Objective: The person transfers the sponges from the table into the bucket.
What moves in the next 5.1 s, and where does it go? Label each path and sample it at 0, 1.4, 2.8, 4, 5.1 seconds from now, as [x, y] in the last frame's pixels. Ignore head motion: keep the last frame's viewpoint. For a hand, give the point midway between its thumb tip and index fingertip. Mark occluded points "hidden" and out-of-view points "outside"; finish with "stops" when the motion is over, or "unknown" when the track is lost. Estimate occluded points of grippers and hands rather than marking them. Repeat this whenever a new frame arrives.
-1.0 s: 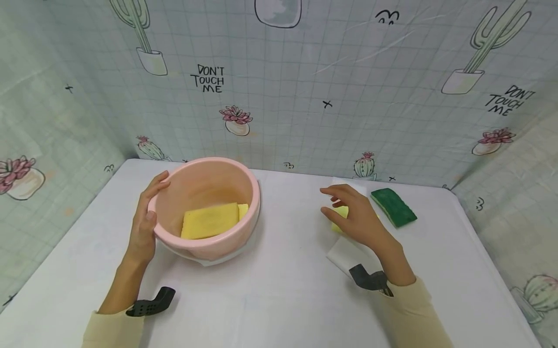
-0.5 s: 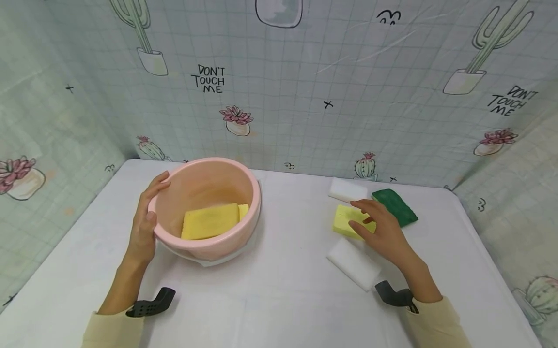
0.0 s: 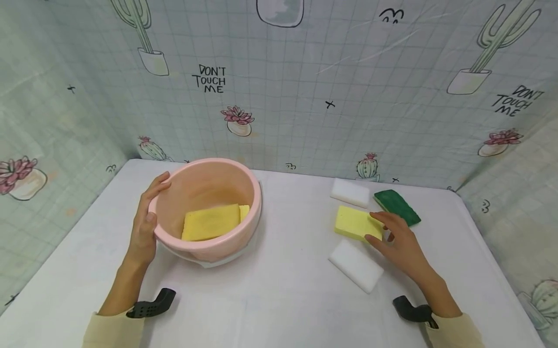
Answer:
light yellow sponge: [358, 224] [358, 224] [334, 203] [278, 185] [223, 193]
right hand: [367, 227] [373, 231] [353, 211] [300, 193] [246, 195]

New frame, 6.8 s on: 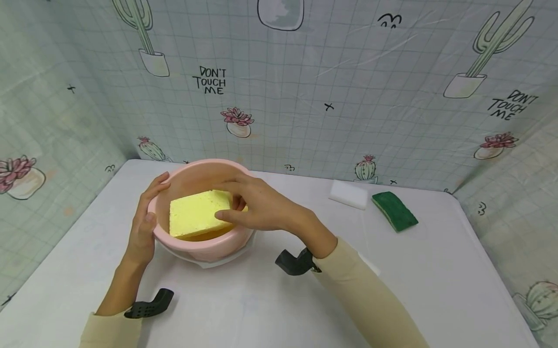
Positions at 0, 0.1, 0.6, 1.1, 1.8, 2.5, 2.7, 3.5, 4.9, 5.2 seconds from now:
light yellow sponge: [201, 214] [209, 222] stops
white sponge: [368, 265] [368, 265] [368, 265] [368, 265] [368, 265] [368, 265] [368, 265] [368, 265] [356, 265] [356, 264]
right hand: [214, 204] [216, 201] [230, 197] [266, 195] [312, 221] [351, 245] [361, 253] [375, 276] [369, 275] [370, 274]

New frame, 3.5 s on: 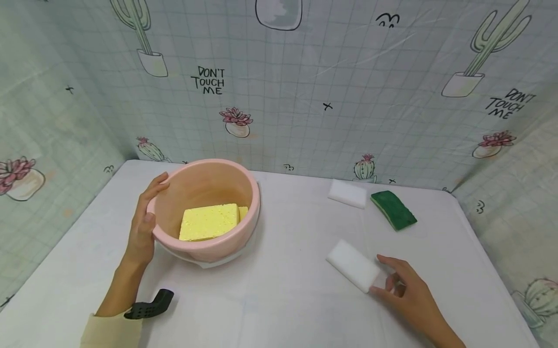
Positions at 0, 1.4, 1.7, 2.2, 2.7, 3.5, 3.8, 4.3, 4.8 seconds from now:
white sponge: [354, 266] [354, 265] [352, 265] [348, 255] [337, 241] [313, 215] [298, 209] [270, 196] [246, 188]
right hand: [374, 275] [368, 274] [370, 273] [369, 262] [359, 248] [340, 226] [327, 221] [300, 208] [274, 197]

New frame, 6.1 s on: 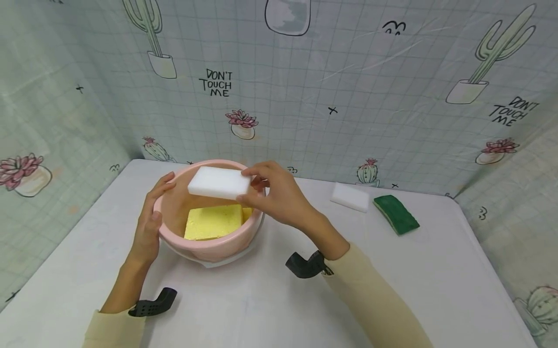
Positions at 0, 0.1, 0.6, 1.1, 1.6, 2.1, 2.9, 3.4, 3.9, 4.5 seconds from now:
white sponge: [219, 183] [216, 183] [213, 187] [211, 193] [211, 199] [221, 197] stops
right hand: [238, 189] [236, 189] [229, 188] [224, 191] [222, 190] [225, 186] [282, 188] [325, 191] [340, 199] [357, 202]

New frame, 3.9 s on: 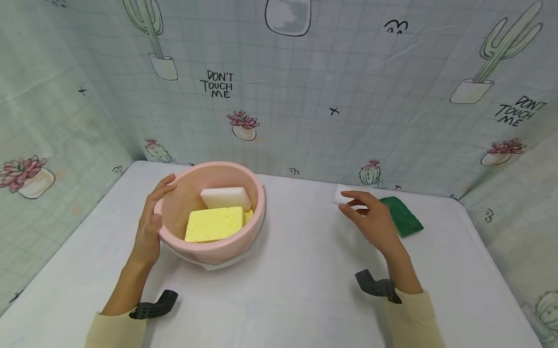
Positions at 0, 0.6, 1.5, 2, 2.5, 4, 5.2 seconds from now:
green scouring sponge: [402, 216] [402, 216] [398, 215] [399, 216] [401, 216] [384, 190] [322, 175]
right hand: [342, 201] [359, 203] [404, 213] [406, 221] [408, 223] [394, 199] [335, 185]

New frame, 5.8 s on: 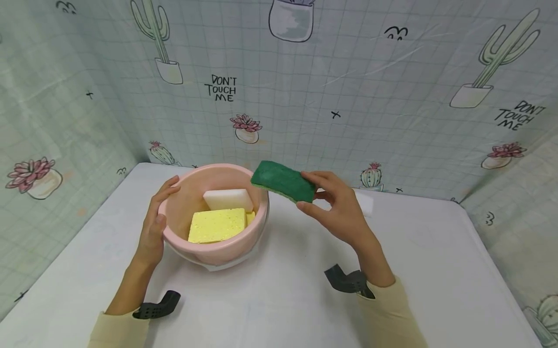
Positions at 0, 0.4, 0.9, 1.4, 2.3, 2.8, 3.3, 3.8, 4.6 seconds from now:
green scouring sponge: [283, 182] [250, 193] [217, 204] [208, 213] [209, 220] [218, 224] stops
right hand: [298, 190] [265, 198] [233, 204] [219, 213] [214, 219] [217, 211] [257, 190] [320, 194] [366, 197]

